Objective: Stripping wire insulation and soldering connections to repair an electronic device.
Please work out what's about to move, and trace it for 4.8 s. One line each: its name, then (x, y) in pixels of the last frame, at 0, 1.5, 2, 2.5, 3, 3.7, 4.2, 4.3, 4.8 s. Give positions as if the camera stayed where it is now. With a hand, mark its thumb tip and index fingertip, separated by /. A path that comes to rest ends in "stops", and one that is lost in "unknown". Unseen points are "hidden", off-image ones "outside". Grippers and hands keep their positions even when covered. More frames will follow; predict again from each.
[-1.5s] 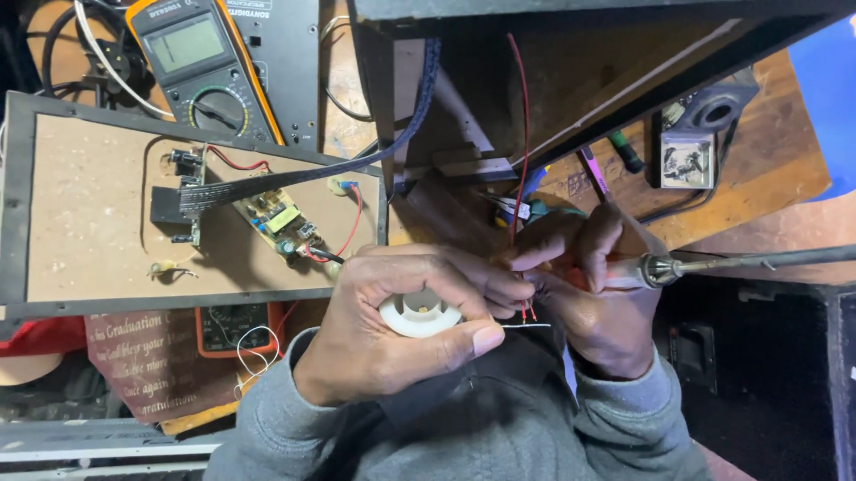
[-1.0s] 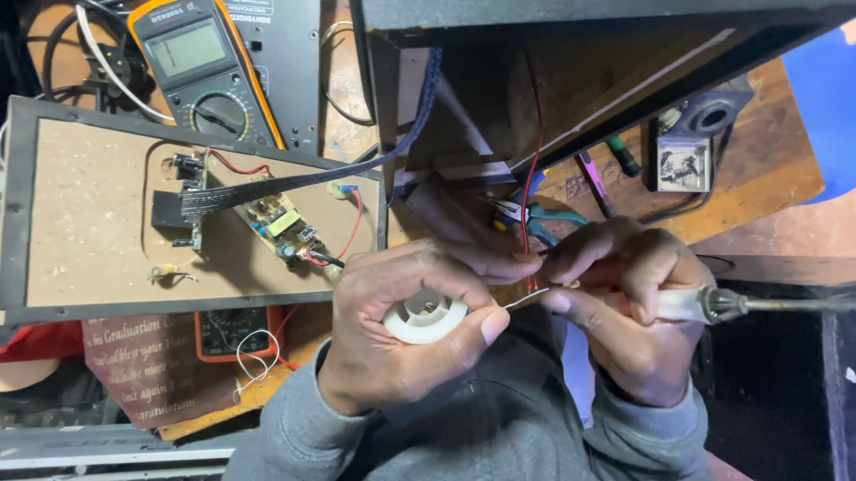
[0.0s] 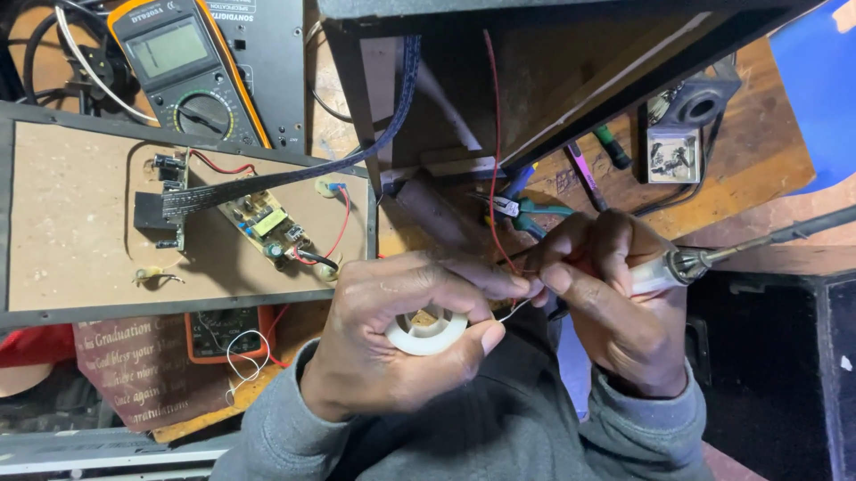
white spool of solder wire: (427, 330) (441, 292) (469, 309) (490, 326) (507, 327) (451, 297) (443, 291) (446, 290) (451, 297)
soldering iron with red and white handle: (687, 265) (683, 285) (732, 344) (717, 339) (709, 342) (690, 348) (634, 307) (631, 305) (644, 264)
red and black speaker wire: (496, 167) (516, 159) (543, 155) (542, 163) (546, 158) (544, 162) (533, 167) (530, 167) (501, 161)
left hand: (503, 332)/(494, 327) (513, 289)/(504, 283) (545, 309)/(531, 303) (563, 331)/(558, 327) (578, 341)/(570, 333) (519, 308)/(515, 309) (505, 304)/(502, 306) (511, 304)/(508, 300) (514, 307)/(510, 306)
right hand: (553, 275)/(609, 289) (652, 306)/(667, 272) (592, 314)/(637, 303) (591, 266)/(617, 275) (594, 288)/(607, 290) (523, 303)/(553, 280) (553, 281)/(549, 278) (554, 283)/(553, 277) (563, 278)/(565, 271)

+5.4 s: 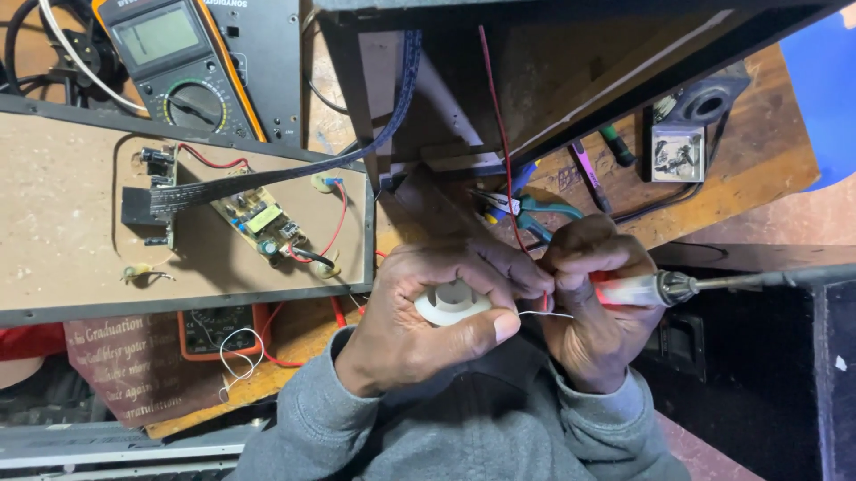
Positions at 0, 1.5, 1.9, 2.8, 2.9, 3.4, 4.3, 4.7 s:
white spool of solder wire: (452, 303) (461, 303) (450, 298) (452, 292) (457, 294) (463, 279) (457, 299) (449, 287)
soldering iron with red and white handle: (675, 287) (610, 315) (679, 316) (694, 287) (686, 304) (655, 302) (663, 229) (674, 209)
red and black speaker wire: (507, 163) (514, 168) (513, 169) (525, 157) (530, 158) (512, 166) (509, 167) (516, 164)
left hand: (517, 319)/(510, 315) (527, 299)/(515, 290) (513, 298)/(504, 291) (520, 288)/(512, 287) (523, 290)/(513, 288) (530, 284)/(521, 277) (520, 299)/(517, 295) (514, 291)/(503, 285)
right hand: (563, 272)/(565, 270) (566, 271)/(561, 270) (539, 276)/(554, 273) (560, 271)/(603, 277) (550, 268)/(583, 270) (553, 246)/(579, 248) (548, 241)/(591, 235) (582, 223)/(615, 224)

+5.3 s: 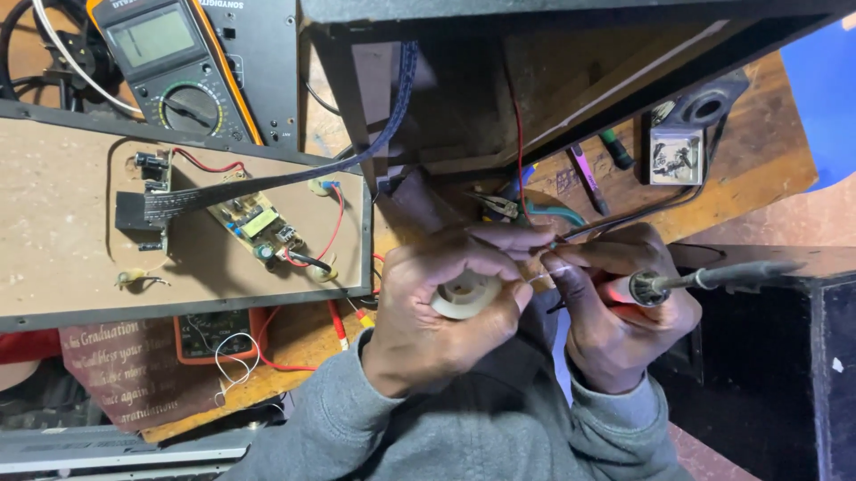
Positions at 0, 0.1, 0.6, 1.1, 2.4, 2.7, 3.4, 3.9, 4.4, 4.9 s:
white spool of solder wire: (464, 294) (462, 295) (449, 288) (432, 283) (424, 284) (425, 285) (431, 284) (429, 286) (420, 283) (421, 286)
soldering iron with red and white handle: (650, 287) (648, 287) (620, 278) (626, 266) (617, 288) (616, 287) (616, 288) (616, 288) (634, 284) (629, 283)
red and black speaker wire: (520, 163) (514, 168) (510, 168) (500, 169) (498, 165) (499, 165) (507, 166) (506, 167) (499, 162) (512, 178)
left hand: (531, 290)/(520, 281) (533, 289)/(517, 280) (533, 286)/(506, 288) (517, 282)/(481, 281) (510, 283)/(479, 281) (510, 284)/(478, 283) (513, 286)/(484, 285) (513, 288)/(484, 287) (500, 285)/(470, 278) (496, 299)/(468, 291)
right hand: (551, 251)/(596, 299) (553, 256)/(596, 298) (549, 273)/(568, 268) (624, 292)/(633, 248) (602, 299)/(633, 273) (598, 301)/(632, 272) (603, 300)/(631, 277) (608, 295)/(632, 282) (608, 288)/(641, 265) (552, 265)/(572, 240)

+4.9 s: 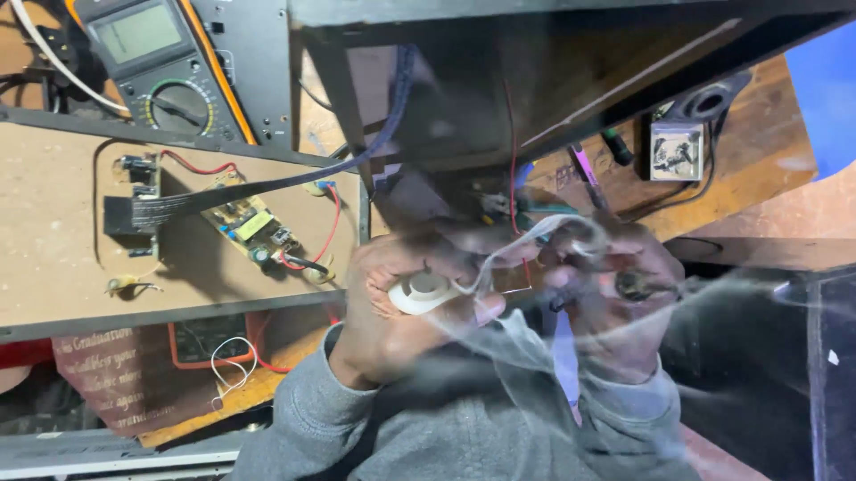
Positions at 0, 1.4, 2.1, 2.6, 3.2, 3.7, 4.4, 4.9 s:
white spool of solder wire: (421, 293) (392, 309) (392, 309) (394, 299) (374, 267) (439, 331) (375, 345) (383, 353)
soldering iron with red and white handle: (633, 285) (599, 290) (594, 288) (619, 252) (585, 227) (565, 233) (578, 279) (562, 300)
red and black speaker wire: (514, 180) (488, 163) (487, 165) (493, 169) (505, 167) (484, 165) (456, 166) (467, 167)
left hand: (498, 305)/(469, 297) (466, 320)/(444, 318) (467, 318)/(443, 317) (464, 314)/(446, 311) (420, 272)/(411, 277) (503, 298)/(482, 303) (448, 308)/(434, 313) (456, 317)/(436, 323)
right hand: (553, 266)/(574, 240) (609, 305)/(601, 269) (607, 300)/(595, 267) (531, 266)/(549, 252) (532, 237)/(547, 256) (517, 241)/(532, 255) (578, 303)/(573, 273) (560, 319)/(550, 277)

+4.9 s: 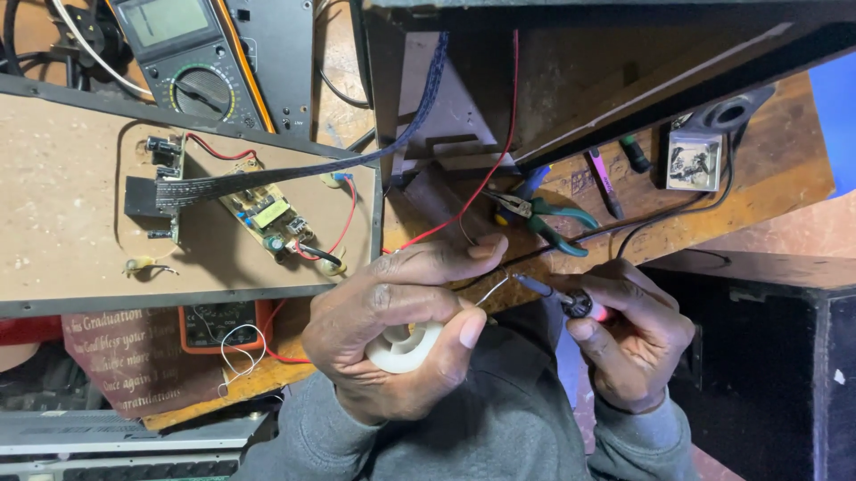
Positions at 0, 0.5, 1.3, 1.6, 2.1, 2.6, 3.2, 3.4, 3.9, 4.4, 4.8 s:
white spool of solder wire: (404, 347) (406, 348) (403, 350) (403, 347) (407, 342) (444, 347) (127, 342) (144, 335) stops
soldering iron with red and white handle: (576, 305) (575, 304) (573, 306) (574, 304) (624, 252) (567, 259) (553, 224) (575, 221) (654, 225) (851, 208) (597, 202)
red and black speaker wire: (496, 166) (497, 168) (496, 169) (496, 166) (485, 182) (503, 173) (501, 160) (523, 153) (551, 138) (676, 168) (519, 127)
speaker back panel with circuit boards: (185, 206) (185, 206) (185, 206) (185, 206) (185, 206) (185, 206) (185, 206) (176, 208) (222, 268) (304, 221) (323, 212)
left hand: (478, 315)/(457, 321) (482, 317)/(464, 319) (478, 320)/(461, 321) (478, 318)/(460, 321) (470, 322)/(465, 319) (492, 345)/(479, 347) (33, 333)/(77, 328) (23, 352)/(26, 289) (233, 373)/(208, 404) (342, 341)/(270, 326) (347, 350)/(241, 320)
right hand: (575, 324)/(565, 281) (572, 324)/(565, 279) (569, 327)/(563, 281) (573, 323)/(560, 282) (641, 270)/(642, 255) (527, 272)/(527, 251) (497, 238)/(502, 236) (519, 243)/(526, 233) (591, 251)/(608, 234) (686, 225)/(693, 190) (536, 206)/(544, 209)

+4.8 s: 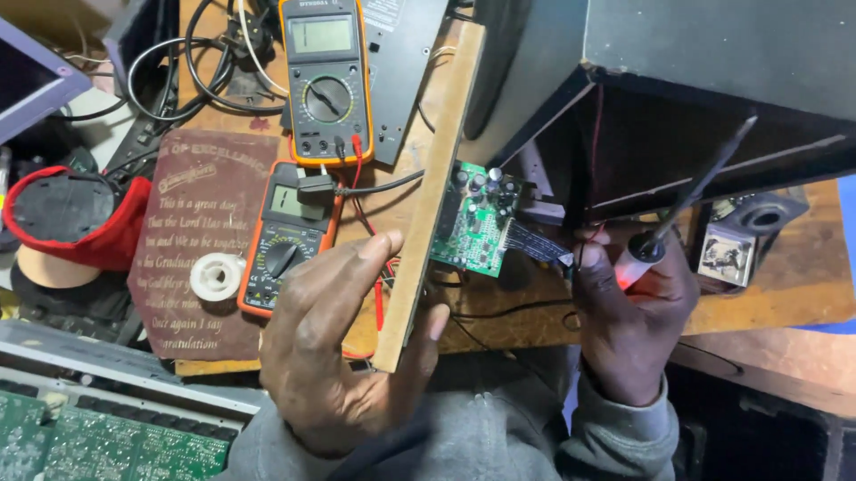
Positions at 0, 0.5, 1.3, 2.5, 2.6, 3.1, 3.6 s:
soldering iron with red and white handle: (647, 247) (641, 256) (706, 318) (843, 334) (842, 332) (826, 293) (712, 290)
red and black speaker wire: (593, 174) (589, 182) (632, 229) (777, 306) (776, 303) (701, 238) (640, 232)
speaker back panel with circuit boards: (431, 198) (431, 203) (425, 200) (552, 280) (554, 279) (453, 359) hidden
left hand: (434, 305)/(374, 252) (446, 323)/(366, 277) (441, 299)/(393, 249) (467, 243)/(387, 161) (460, 238)/(402, 175) (392, 382)/(396, 386) unknown
right hand: (593, 240)/(599, 244) (589, 256)/(598, 276) (641, 329)/(661, 304) (744, 311)/(777, 296) (746, 308)/(774, 299) (742, 271)/(742, 268) (648, 278)/(642, 286)

